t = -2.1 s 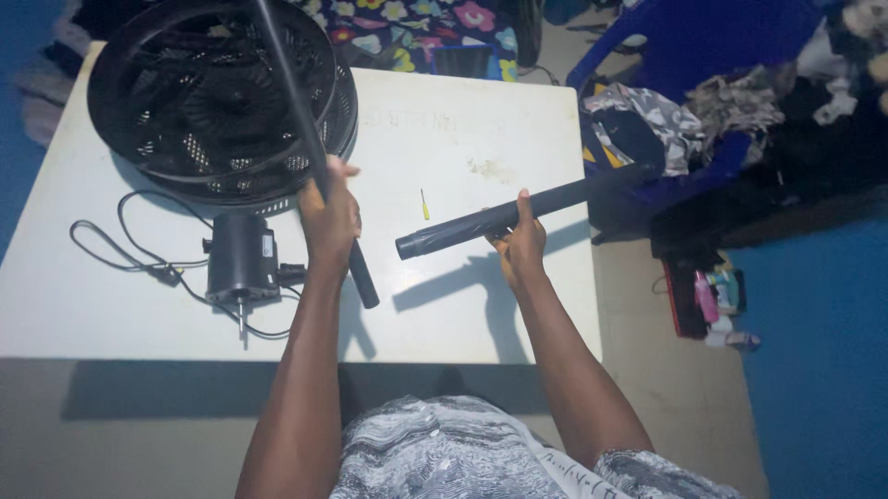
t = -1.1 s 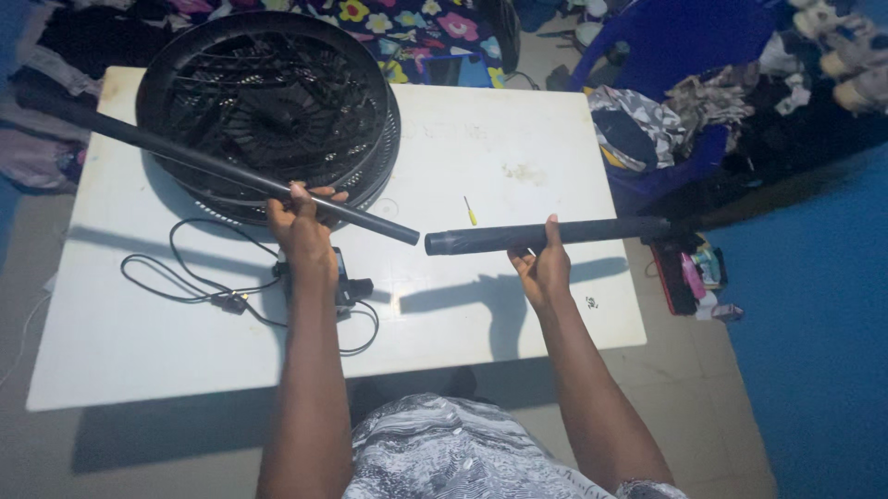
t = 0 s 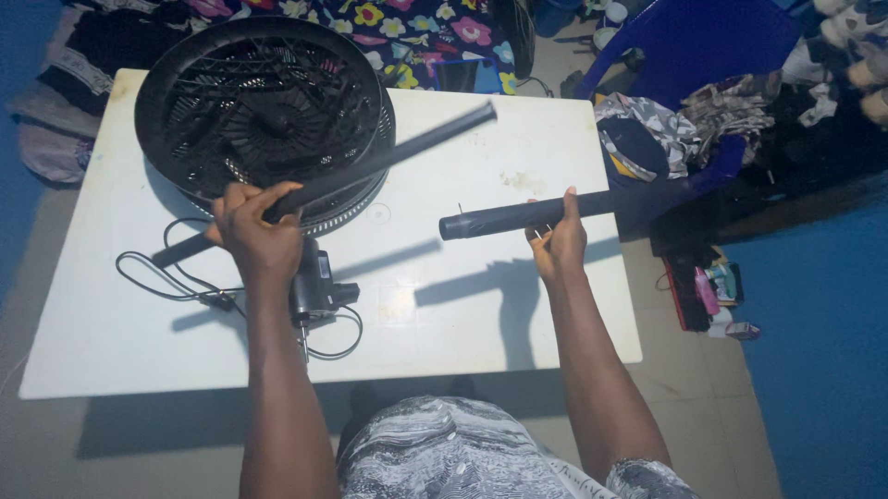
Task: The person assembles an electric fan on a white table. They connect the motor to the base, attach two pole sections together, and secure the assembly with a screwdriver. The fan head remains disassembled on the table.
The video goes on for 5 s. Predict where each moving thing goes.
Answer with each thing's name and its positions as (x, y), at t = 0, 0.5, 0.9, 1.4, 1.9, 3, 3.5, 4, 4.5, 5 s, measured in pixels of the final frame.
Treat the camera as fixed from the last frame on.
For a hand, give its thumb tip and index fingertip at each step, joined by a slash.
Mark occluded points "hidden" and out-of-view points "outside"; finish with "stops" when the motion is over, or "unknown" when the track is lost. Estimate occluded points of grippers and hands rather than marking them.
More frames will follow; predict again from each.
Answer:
thin black inner pole: (327, 186) (282, 217) (348, 175) (453, 198) (453, 204) (461, 203) (443, 193) (409, 189) (473, 207) (573, 200)
thick black outer pole: (566, 208) (595, 217) (560, 216) (476, 219) (478, 216) (492, 216) (463, 209) (415, 209) (348, 207) (301, 222)
left hand: (302, 211)/(299, 191) (258, 230)/(270, 214) (318, 210)/(315, 185) (429, 219)/(422, 206) (430, 251)/(423, 215) (466, 247)/(457, 227) (427, 198)/(436, 186) (393, 191)/(410, 183) (282, 192)/(318, 196) (225, 213)/(275, 216)
right hand: (575, 192)/(554, 197) (603, 200)/(582, 203) (561, 200)/(541, 203) (471, 207)/(450, 216) (468, 203)/(447, 215) (517, 186)/(518, 192) (504, 179)/(500, 182) (489, 193)/(463, 199) (547, 195)/(507, 194) (620, 195)/(606, 199)

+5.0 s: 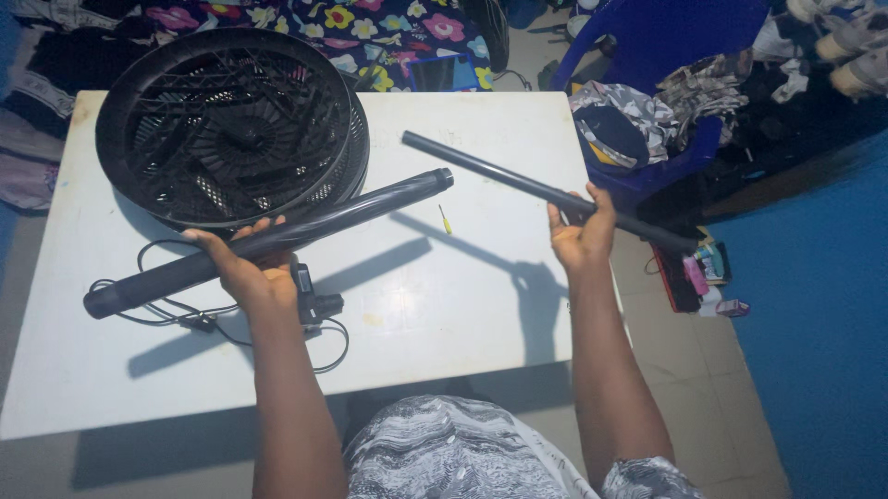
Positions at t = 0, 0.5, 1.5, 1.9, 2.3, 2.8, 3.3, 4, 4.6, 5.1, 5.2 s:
thin black inner pole: (549, 194) (598, 194) (580, 200) (521, 192) (532, 197) (550, 193) (514, 219) (467, 232) (556, 202) (611, 189) (607, 188)
thick black outer pole: (271, 240) (263, 245) (284, 210) (329, 188) (384, 178) (404, 189) (413, 64) (257, 145) (235, 181) (223, 200) (228, 199)
left hand: (187, 239)/(243, 236) (170, 249)/(226, 242) (182, 201)/(240, 203) (230, 176)/(288, 181) (381, 209)/(359, 209) (419, 206)/(416, 185) (416, 130)/(390, 111) (282, 121)/(287, 134) (293, 163)/(263, 167) (262, 179)/(241, 182) (266, 180)/(241, 187)
right hand: (595, 186)/(583, 191) (655, 184)/(620, 192) (609, 165)/(581, 178) (538, 144)/(513, 141) (563, 143)/(542, 148) (585, 140)/(555, 140) (532, 167)/(506, 176) (489, 172)/(469, 182) (600, 158)/(588, 170) (704, 175)/(680, 178) (695, 174)/(670, 178)

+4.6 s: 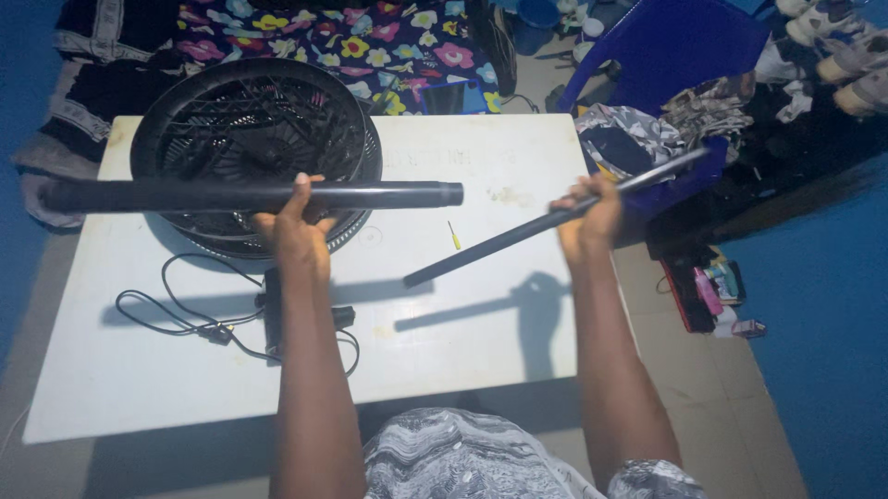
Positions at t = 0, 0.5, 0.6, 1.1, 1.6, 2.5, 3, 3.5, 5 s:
thin black inner pole: (558, 216) (613, 204) (609, 203) (572, 204) (517, 202) (512, 198) (507, 196) hidden hidden
thick black outer pole: (253, 195) (242, 214) (246, 213) (266, 212) (267, 214) (270, 212) (320, 209) (334, 208) (442, 214)
left hand: (307, 179)/(279, 183) (277, 194)/(258, 197) (282, 194)/(258, 202) (301, 195)/(278, 203) (303, 197)/(279, 206) (308, 191)/(291, 204) (352, 193)/(322, 203) (367, 195)/(333, 201) (290, 212)/(290, 208)
right hand: (599, 174)/(589, 185) (704, 189)/(680, 192) (695, 189)/(670, 192) (646, 184)/(620, 189) (545, 186)/(518, 194) (527, 197)/(565, 193) (518, 194)/(508, 191) (517, 198)/(509, 204) (611, 177)/(608, 187)

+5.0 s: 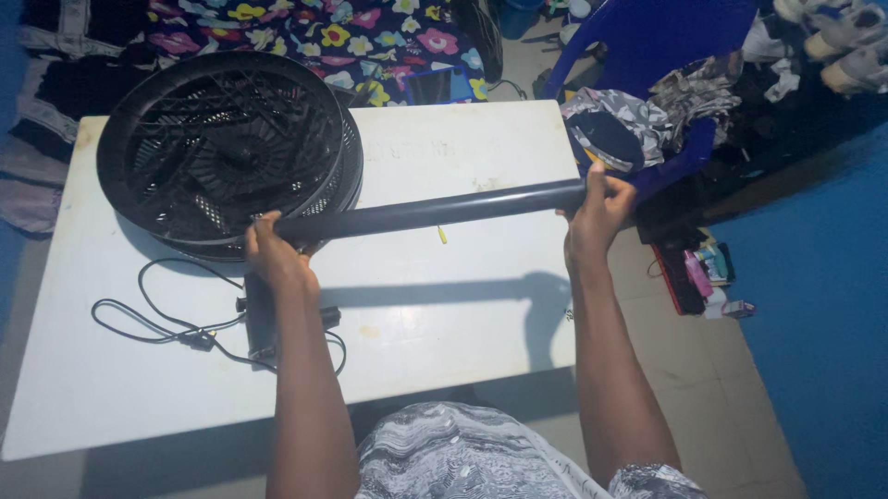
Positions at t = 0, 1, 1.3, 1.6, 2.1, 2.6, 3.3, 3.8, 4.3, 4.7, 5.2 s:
thin black inner pole: hidden hidden hidden hidden hidden hidden hidden (356, 217) (341, 230) (313, 239) (312, 253)
thick black outer pole: (427, 212) (428, 226) (437, 220) (455, 219) (468, 218) (474, 209) (507, 199) (528, 203) (539, 204) (529, 216) (516, 232)
left hand: (270, 216)/(271, 211) (260, 232)/(273, 223) (270, 229)/(281, 228) (279, 225)/(298, 230) (299, 227)/(317, 231) (304, 236)/(317, 239) (337, 223)/(351, 228) (341, 210)/(350, 211) (371, 222)/(381, 219) (328, 222)/(337, 223) (365, 236)/(370, 243)
right hand: (599, 168)/(597, 178) (587, 192)/(576, 193) (606, 185)/(592, 188) (628, 177)/(613, 180) (644, 175)/(627, 182) (653, 149)/(638, 158) (458, 202)/(460, 197) (473, 199)/(469, 197) (479, 202)/(478, 200) (478, 211)/(475, 211) (450, 233)/(448, 231)

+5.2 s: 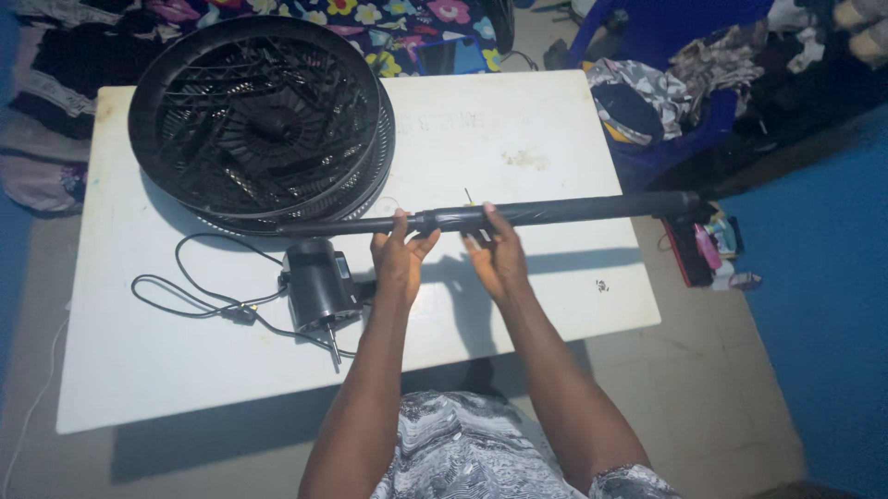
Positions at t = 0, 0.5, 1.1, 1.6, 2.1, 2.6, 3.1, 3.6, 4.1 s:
thin black inner pole: (347, 227) (366, 233) (404, 233) (417, 227) (405, 233) (406, 230) (398, 247) (396, 258) (402, 260)
thick black outer pole: (555, 211) (570, 222) (614, 208) (624, 204) (612, 196) (597, 201) (559, 233) (553, 230) (560, 224)
left hand: (400, 211)/(403, 218) (424, 218)/(425, 228) (449, 224)/(445, 233) (416, 236)/(415, 236) (407, 242)/(407, 241) (405, 250)/(398, 248) (423, 259)/(414, 255) (428, 265)/(416, 258) (421, 266)/(412, 258)
right hand: (488, 210)/(484, 208) (487, 216)/(478, 219) (517, 212)/(518, 207) (532, 205)/(525, 207) (519, 203)/(512, 206) (509, 206)/(502, 207) (488, 228)/(479, 238) (481, 227)/(479, 244) (486, 230)/(486, 247)

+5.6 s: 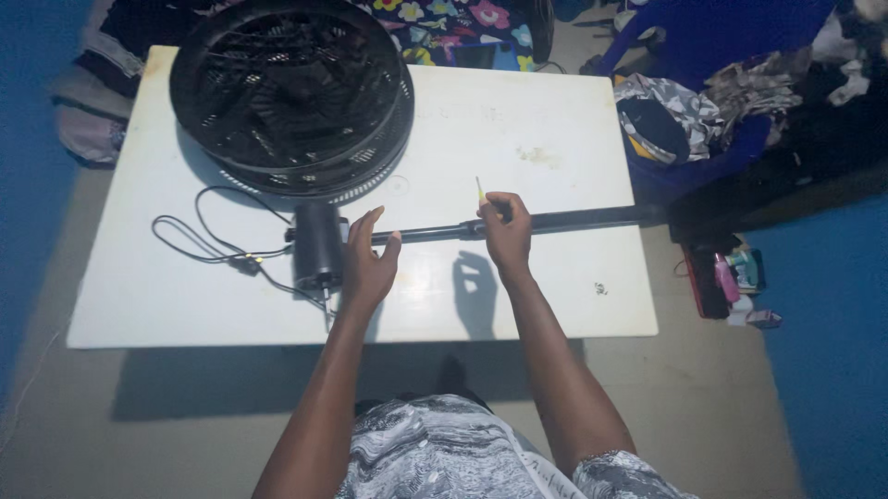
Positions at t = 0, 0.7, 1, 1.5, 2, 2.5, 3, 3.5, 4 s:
short black plastic collar: (296, 90) (296, 90) (296, 90) (296, 90) (299, 101) (306, 113) (375, 134) (403, 146) (354, 176)
left hand: (396, 236)/(381, 209) (306, 210)/(284, 178) (295, 183)/(268, 152) (246, 151)/(223, 114) (176, 145)/(159, 111) (252, 136)/(233, 100) (376, 153)/(367, 102) (394, 166)/(393, 122) (342, 203)/(336, 151)
right hand: (482, 201)/(487, 197) (398, 178)/(404, 171) (362, 145)/(367, 134) (302, 120)/(312, 109) (300, 116)/(319, 93) (308, 131)/(323, 120) (404, 142)/(381, 141) (424, 165)/(402, 149) (384, 186)/(364, 172)

